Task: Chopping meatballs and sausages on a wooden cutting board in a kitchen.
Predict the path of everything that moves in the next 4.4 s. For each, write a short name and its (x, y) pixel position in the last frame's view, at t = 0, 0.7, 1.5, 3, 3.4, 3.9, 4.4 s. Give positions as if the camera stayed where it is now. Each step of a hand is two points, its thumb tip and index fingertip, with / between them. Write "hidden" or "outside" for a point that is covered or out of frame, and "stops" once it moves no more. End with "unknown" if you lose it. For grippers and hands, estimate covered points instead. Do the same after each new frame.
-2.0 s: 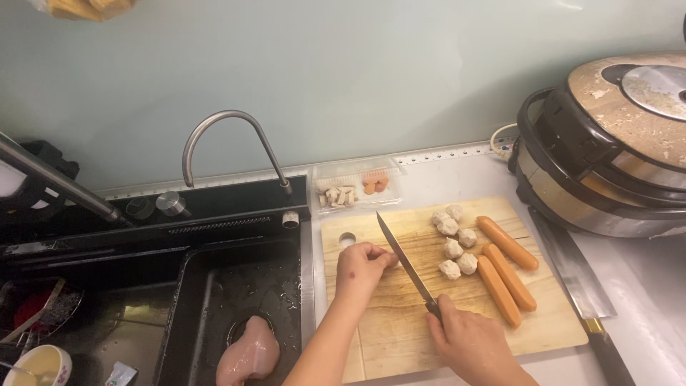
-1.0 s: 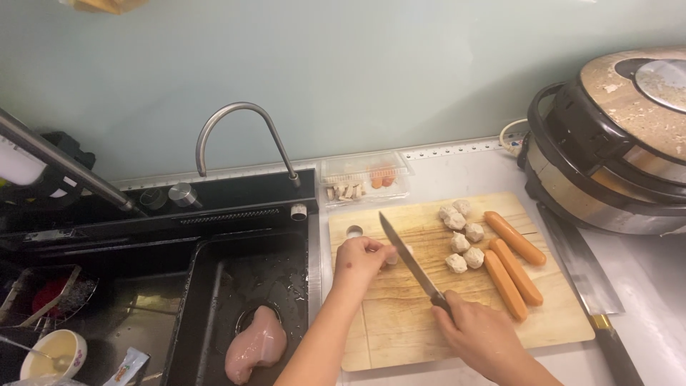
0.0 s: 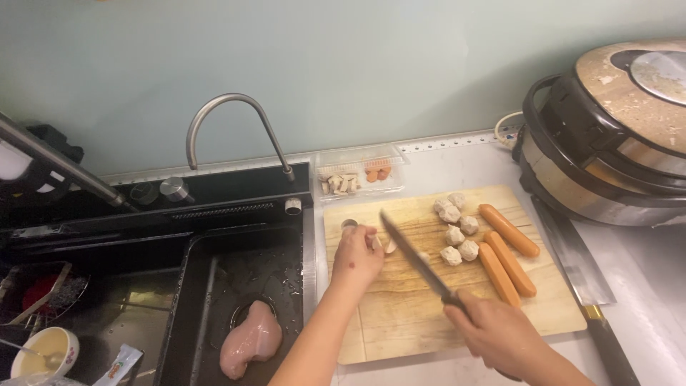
kitchen knife with dark handle: (433, 279) (451, 281) (434, 276) (442, 263) (487, 230) (510, 240) (460, 256)
pale meatball: (387, 247) (416, 255) (416, 254) (353, 175) hidden hidden hidden
pale meatball: (441, 206) (441, 206) (441, 206) (441, 206) (441, 206) (450, 214) (392, 235)
left hand: (381, 246)/(375, 240) (416, 249)/(405, 252) (413, 255)/(402, 257) (347, 172)/(354, 162) (414, 204)/(424, 187) (445, 231)/(446, 217) (395, 241)/(393, 230)
right hand: (447, 306)/(457, 320) (456, 302)/(471, 319) (450, 308)/(460, 301) (451, 290)/(448, 299) (492, 259)/(484, 265) (511, 259)/(502, 271) (459, 278)/(461, 289)

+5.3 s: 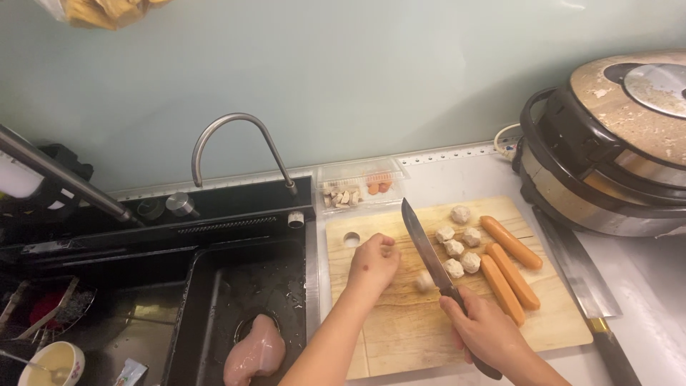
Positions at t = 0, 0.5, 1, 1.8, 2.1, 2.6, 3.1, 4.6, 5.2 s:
kitchen knife with dark handle: (444, 282) (449, 279) (430, 285) (409, 277) (429, 289) (407, 288) (402, 281) (459, 271) (439, 284)
pale meatball: (424, 282) (433, 301) (395, 258) (391, 257) (382, 257) (382, 263) (384, 261) (413, 255) (413, 258)
left hand: (399, 252)/(392, 245) (436, 314)/(431, 301) (392, 252)/(383, 253) (393, 255)/(391, 257) (377, 259)/(376, 254) (379, 260)/(378, 261) (384, 261)/(382, 264) (417, 249)/(418, 244) (415, 256)/(408, 260)
right hand: (442, 299)/(447, 315) (444, 293)/(450, 304) (435, 305)/(451, 314) (419, 301)/(435, 303) (444, 320)/(457, 313) (418, 315)/(436, 318) (414, 309)/(429, 308) (461, 274)/(453, 294) (447, 310)/(463, 308)

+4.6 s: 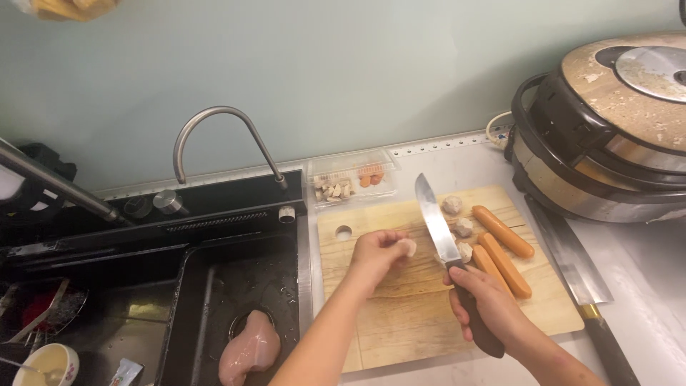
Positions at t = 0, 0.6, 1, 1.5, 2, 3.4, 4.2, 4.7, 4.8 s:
kitchen knife with dark handle: (451, 261) (433, 274) (425, 267) (456, 280) (450, 273) (455, 267) (445, 269) (435, 269) (435, 268)
pale meatball: (406, 247) (406, 250) (404, 248) (398, 245) (392, 248) hidden (337, 184) hidden hidden
left hand: (410, 240)/(411, 236) (408, 247)/(401, 252) (408, 247)/(404, 255) (382, 234)/(378, 234) (374, 252)/(371, 246) (410, 251)/(413, 245) (338, 193)/(339, 184) (348, 212)/(356, 209) (332, 189)/(339, 183)
right hand: (453, 263)/(446, 284) (441, 300)/(457, 298) (435, 296)/(451, 299) (459, 300)/(469, 313) (452, 289)/(465, 310) (455, 284)/(465, 304) (450, 294)/(457, 287) (440, 290)/(443, 290) (440, 287)/(447, 294)

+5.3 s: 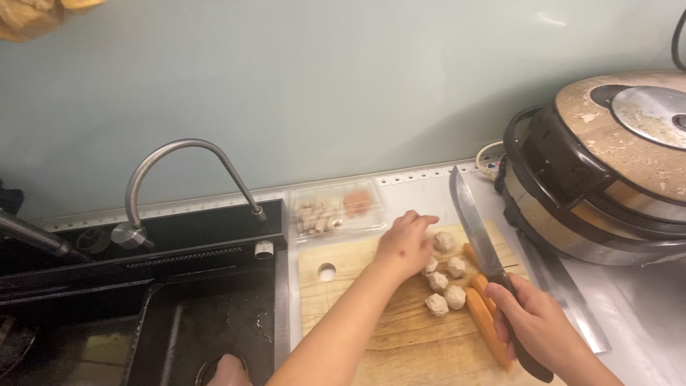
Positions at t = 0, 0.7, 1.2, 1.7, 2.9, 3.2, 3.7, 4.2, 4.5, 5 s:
kitchen knife with dark handle: (493, 270) (416, 320) (397, 322) (408, 334) (398, 346) (437, 330) (428, 324) (422, 314) (430, 333) (447, 305)
pale meatball: (443, 241) (377, 290) (374, 293) (363, 295) (361, 293) (401, 295) (404, 294) (403, 291) (398, 290) (415, 294)
left hand: (429, 241)/(435, 222) (381, 291)/(369, 289) (375, 289)/(367, 295) (361, 293)/(356, 291) (358, 295)/(352, 295) (371, 290)/(365, 277) (403, 299)/(392, 291) (403, 298)/(393, 291) (398, 293)/(386, 285) (417, 306)/(408, 282)
right hand: (488, 283)/(490, 301) (415, 343)/(424, 353) (406, 354)/(424, 357) (425, 373)/(436, 367) (413, 378)/(424, 376) (440, 354)/(455, 376) (439, 360)/(456, 360) (432, 349)/(451, 352) (441, 368)/(457, 365) (444, 323)/(457, 342)

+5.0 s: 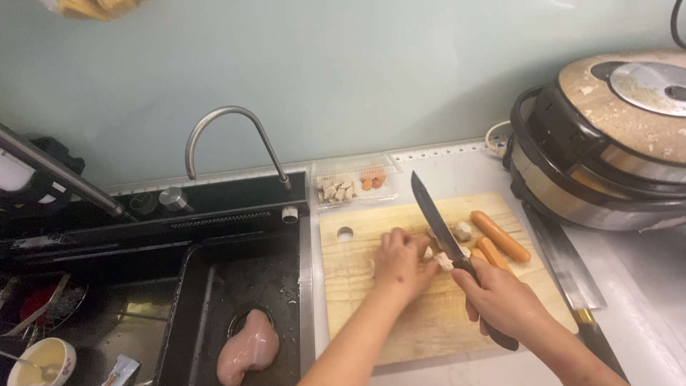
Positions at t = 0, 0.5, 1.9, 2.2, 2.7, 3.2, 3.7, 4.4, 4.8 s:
kitchen knife with dark handle: (457, 257) (446, 267) (480, 249) (499, 247) (431, 275) (419, 284) (415, 284) (413, 288) (403, 283)
pale meatball: (428, 253) (399, 254) hidden hidden hidden hidden hidden hidden hidden
pale meatball: (436, 229) (436, 229) (436, 229) (441, 229) (392, 249) (391, 256) (393, 256) (385, 256) (383, 257)
left hand: (430, 264)/(422, 244) (399, 277)/(396, 250) (383, 208)/(399, 198) (432, 241)/(450, 228) (401, 261)/(384, 234) (392, 255)/(384, 258) (393, 258)/(382, 257) (376, 255)/(370, 250) (377, 255)/(371, 255)
right hand: (454, 272)/(465, 291) (444, 284)/(455, 302) (474, 267)/(480, 277) (491, 262)/(497, 280) (436, 299)/(449, 305) (434, 316)/(447, 311) (428, 315)/(441, 312) (423, 313)/(438, 314) (418, 312)/(432, 312)

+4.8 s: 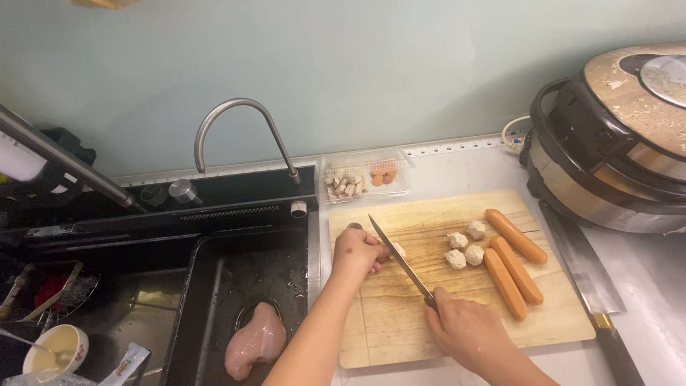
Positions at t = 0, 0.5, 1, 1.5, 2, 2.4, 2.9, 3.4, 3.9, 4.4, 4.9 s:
kitchen knife with dark handle: (415, 279) (450, 293) (442, 278) (425, 271) (470, 274) (467, 268) (436, 267) (464, 256) (453, 261) (450, 270) (478, 250)
pale meatball: (394, 251) (396, 243) (410, 242) (406, 242) (420, 238) (418, 243) (400, 250) (402, 253) hidden hidden hidden
left hand: (388, 249)/(382, 249) (384, 240)/(380, 242) (403, 243)/(390, 242) (403, 246)/(392, 246) (402, 234)/(398, 229) (418, 259)/(419, 251) (378, 222)/(397, 226) (409, 248)/(402, 243) (356, 196)/(367, 199) (368, 188)/(357, 164) (399, 201)/(396, 169)
right hand: (430, 309)/(444, 309) (458, 311)/(467, 325) (452, 302)/(473, 304) (432, 294)/(449, 298) (474, 291)/(487, 312) (466, 280)/(471, 301) (445, 272)/(436, 292) (467, 256)/(457, 279) (455, 273)/(452, 290) (453, 287)/(452, 297) (480, 267)/(477, 278)

